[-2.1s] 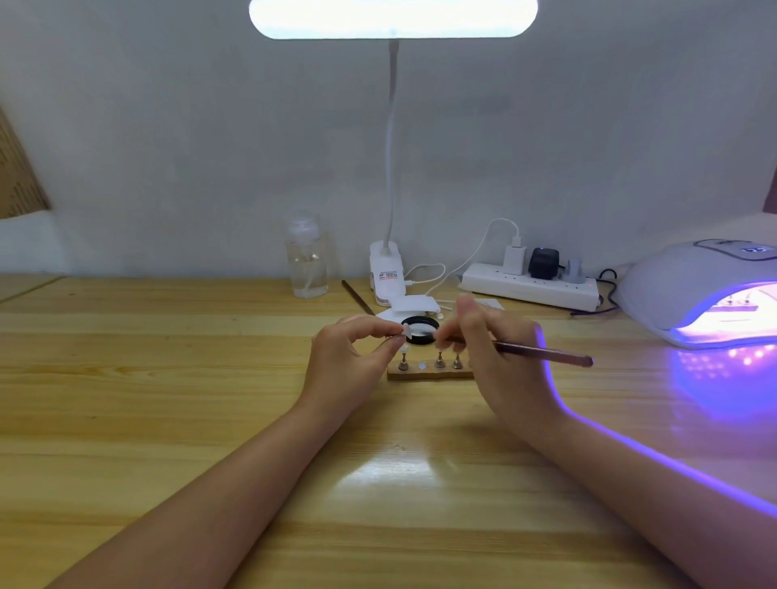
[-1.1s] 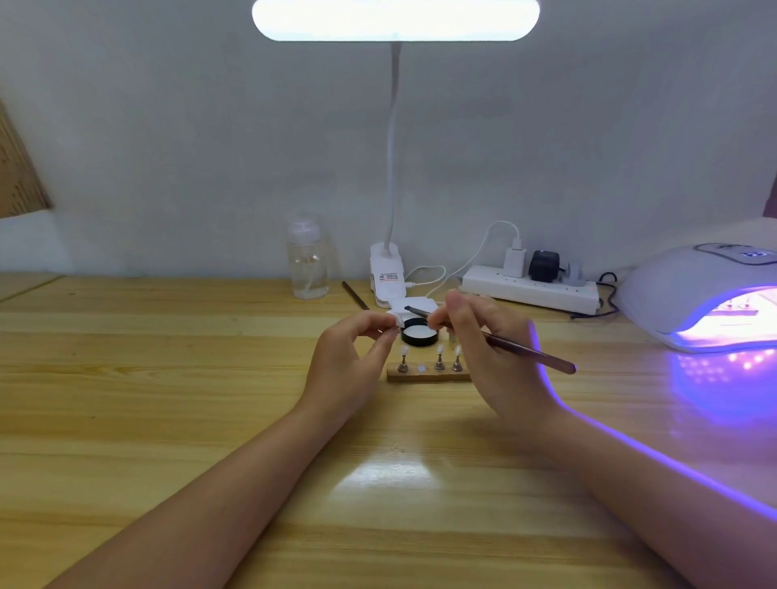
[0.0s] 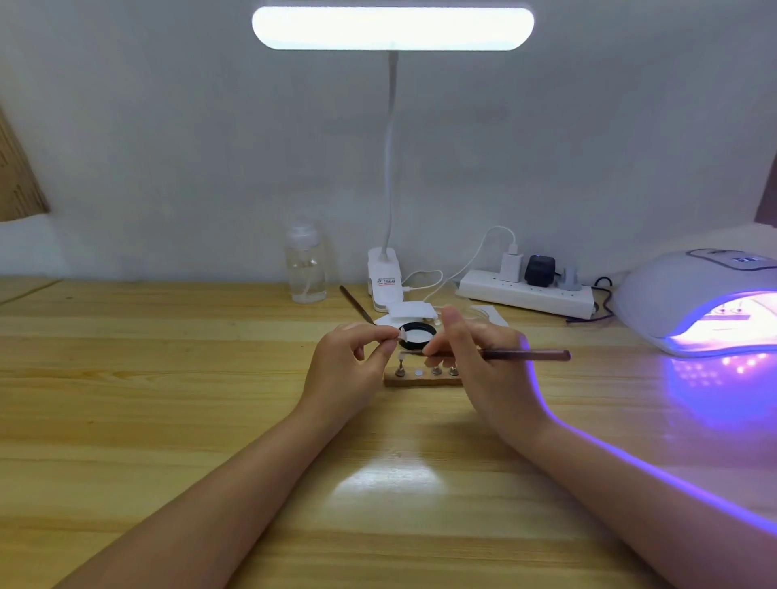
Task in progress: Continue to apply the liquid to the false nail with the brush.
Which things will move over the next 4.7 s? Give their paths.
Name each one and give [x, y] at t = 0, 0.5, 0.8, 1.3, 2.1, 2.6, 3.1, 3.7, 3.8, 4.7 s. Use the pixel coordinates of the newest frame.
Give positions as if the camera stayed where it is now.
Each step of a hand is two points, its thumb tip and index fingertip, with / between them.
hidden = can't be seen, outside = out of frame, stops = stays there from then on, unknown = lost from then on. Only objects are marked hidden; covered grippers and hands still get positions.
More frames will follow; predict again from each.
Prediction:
brown-handled nail brush: [488, 353] [490, 360] [484, 375] [486, 370] stops
right hand: [443, 309]/[422, 346] [439, 313]/[437, 316] [438, 331]/[424, 353] [445, 324]/[424, 341] [441, 312]/[426, 345] [436, 315]/[419, 351] [443, 316]/[419, 347] [443, 319]/[420, 352] [447, 317]/[419, 342] [448, 310]/[423, 342]

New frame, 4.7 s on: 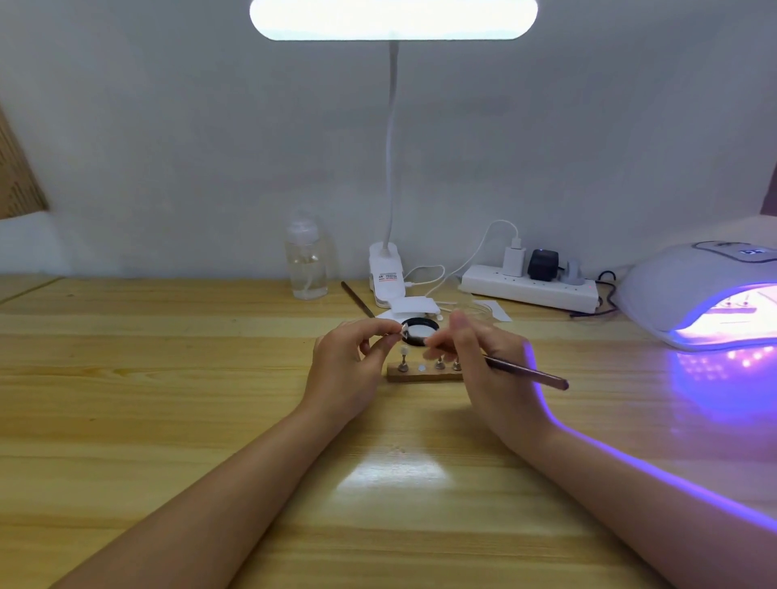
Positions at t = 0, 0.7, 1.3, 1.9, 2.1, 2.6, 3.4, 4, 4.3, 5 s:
brown-handled nail brush: [488, 361] [493, 365] [493, 361] [492, 356] [500, 363] [465, 361] [467, 357] [452, 367] [467, 362] [463, 367]
false nail on small metal stand: [403, 332] [404, 333] [403, 335] [400, 335] [403, 337] [416, 338] [430, 342] [420, 354] stops
false nail on small metal stand: [439, 363] [439, 363] [439, 363] [439, 363] hidden hidden hidden hidden [437, 352] [426, 345]
left hand: [396, 336]/[405, 328] [403, 338]/[405, 329] [405, 340]/[403, 334] [404, 339]/[404, 334] [406, 342]/[407, 334] [420, 352]/[420, 339] [428, 363]/[408, 320] [420, 370]/[413, 329] [418, 370]/[409, 329] [435, 351]/[436, 334]
right hand: [449, 304]/[424, 336] [463, 312]/[426, 335] [455, 311]/[423, 334] [457, 308]/[426, 334] [443, 312]/[430, 339] [400, 349]/[417, 327] [417, 347]/[428, 331] [406, 364]/[419, 346] [424, 357]/[434, 339] [419, 351]/[423, 331]

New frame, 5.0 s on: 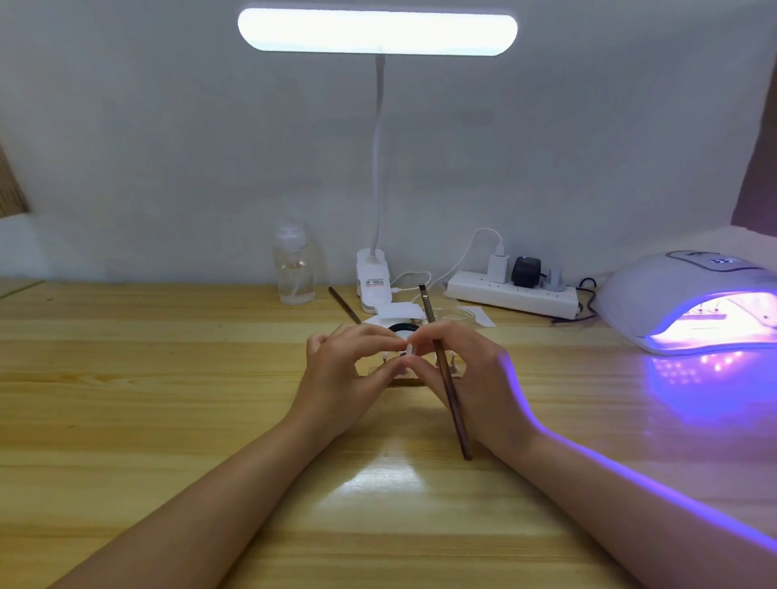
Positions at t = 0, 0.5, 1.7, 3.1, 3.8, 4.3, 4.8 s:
brown-handled nail brush: [446, 373] [488, 347] [512, 272] [482, 357] [481, 355] [478, 350] [485, 345]
false nail on small metal stand: [409, 351] [402, 345] [389, 335] [396, 341] [393, 341] stops
left hand: [418, 357]/[420, 341] [402, 349]/[408, 345] [393, 340]/[398, 333] [393, 349]/[402, 333] [390, 343]/[396, 330] stops
right hand: [403, 357]/[407, 338] [445, 310]/[424, 304] [481, 253]/[491, 285] [443, 311]/[417, 339] [437, 311]/[411, 346] [439, 307]/[411, 335] [443, 300]/[413, 337]

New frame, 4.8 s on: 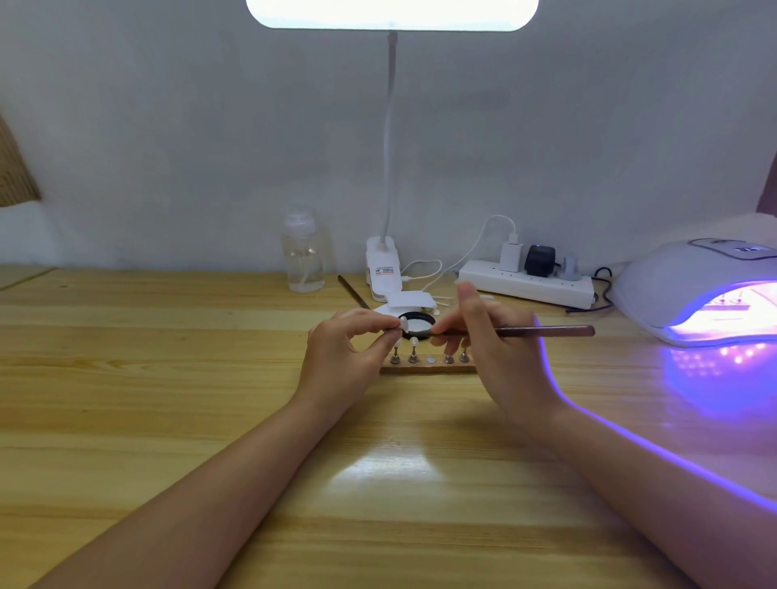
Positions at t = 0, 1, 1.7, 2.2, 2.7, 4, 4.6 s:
brown-handled nail brush: [504, 332] [487, 335] [500, 334] [497, 336] [508, 341] [491, 358] [499, 360]
left hand: [400, 332]/[406, 315] [400, 331]/[406, 310] [401, 329]/[407, 312] [401, 329]/[408, 308] [403, 333]/[406, 327] [401, 337]/[400, 334] [404, 337]/[402, 334]
right hand: [460, 285]/[428, 324] [447, 291]/[418, 323] [459, 288]/[429, 328] [455, 292]/[426, 331] [474, 289]/[440, 321] [450, 313]/[421, 348] [454, 313]/[425, 353]

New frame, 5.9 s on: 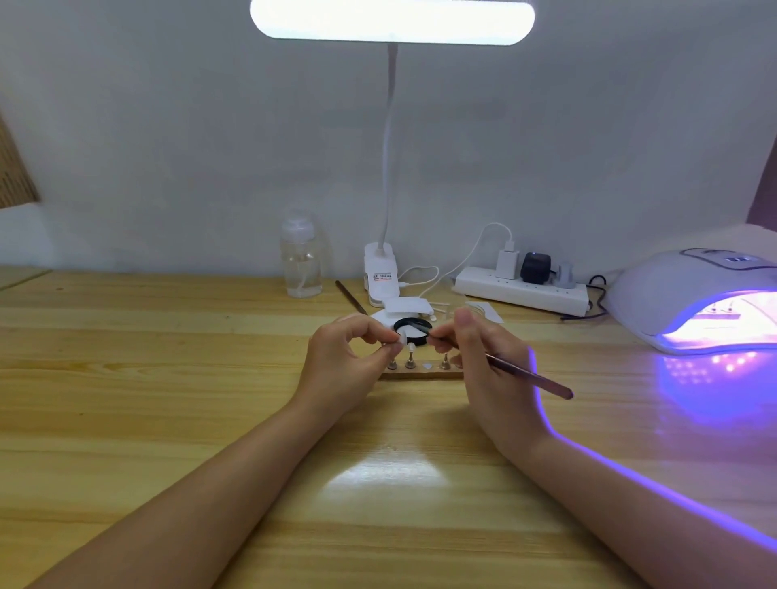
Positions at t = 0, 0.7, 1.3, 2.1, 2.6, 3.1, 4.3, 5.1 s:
left hand: [402, 344]/[400, 340] [403, 345]/[401, 342] [405, 344]/[404, 342] [403, 340]/[402, 335] [402, 340]/[402, 335] [399, 336]/[404, 324] stops
right hand: [461, 312]/[427, 337] [452, 316]/[421, 353] [458, 315]/[425, 355] [458, 311]/[424, 340] [456, 306]/[422, 332] [471, 298]/[431, 330] [443, 304]/[419, 344] [448, 311]/[421, 342]

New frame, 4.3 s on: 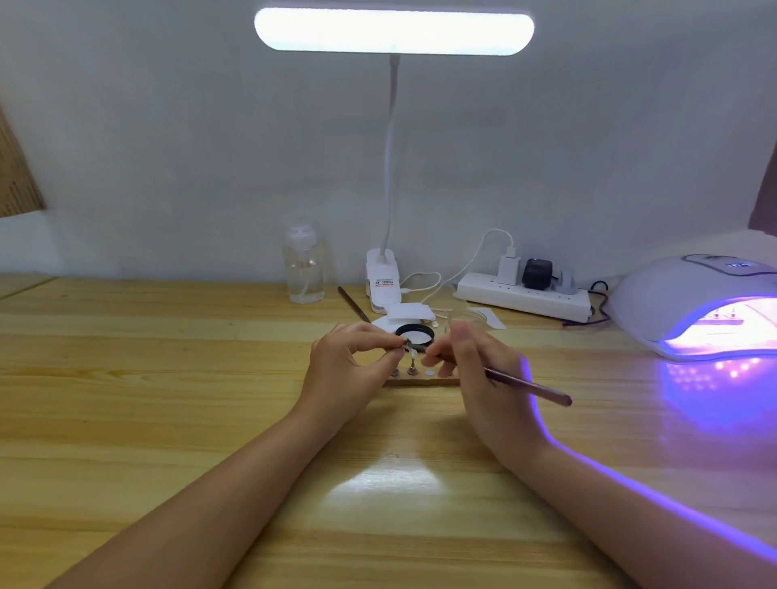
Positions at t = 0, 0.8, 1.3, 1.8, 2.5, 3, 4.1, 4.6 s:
brown-handled nail brush: [489, 373] [494, 378] [499, 375] [494, 371] [500, 368] [465, 367] [469, 375] [476, 373]
false nail on small metal stand: [406, 346] [406, 343] [405, 345] [405, 346] [403, 345] [410, 347] [431, 361] [427, 364]
left hand: [406, 348]/[414, 336] [406, 350]/[411, 332] [406, 349]/[411, 331] [409, 350]/[411, 338] [409, 349]/[412, 339] [411, 354]/[417, 333] [414, 370]/[405, 321] [412, 368]/[400, 321]
right hand: [450, 316]/[425, 356] [455, 324]/[427, 355] [455, 320]/[428, 361] [458, 312]/[424, 350] [466, 321]/[426, 364] [408, 351]/[421, 326] [422, 366]/[428, 351] [436, 365]/[443, 348]

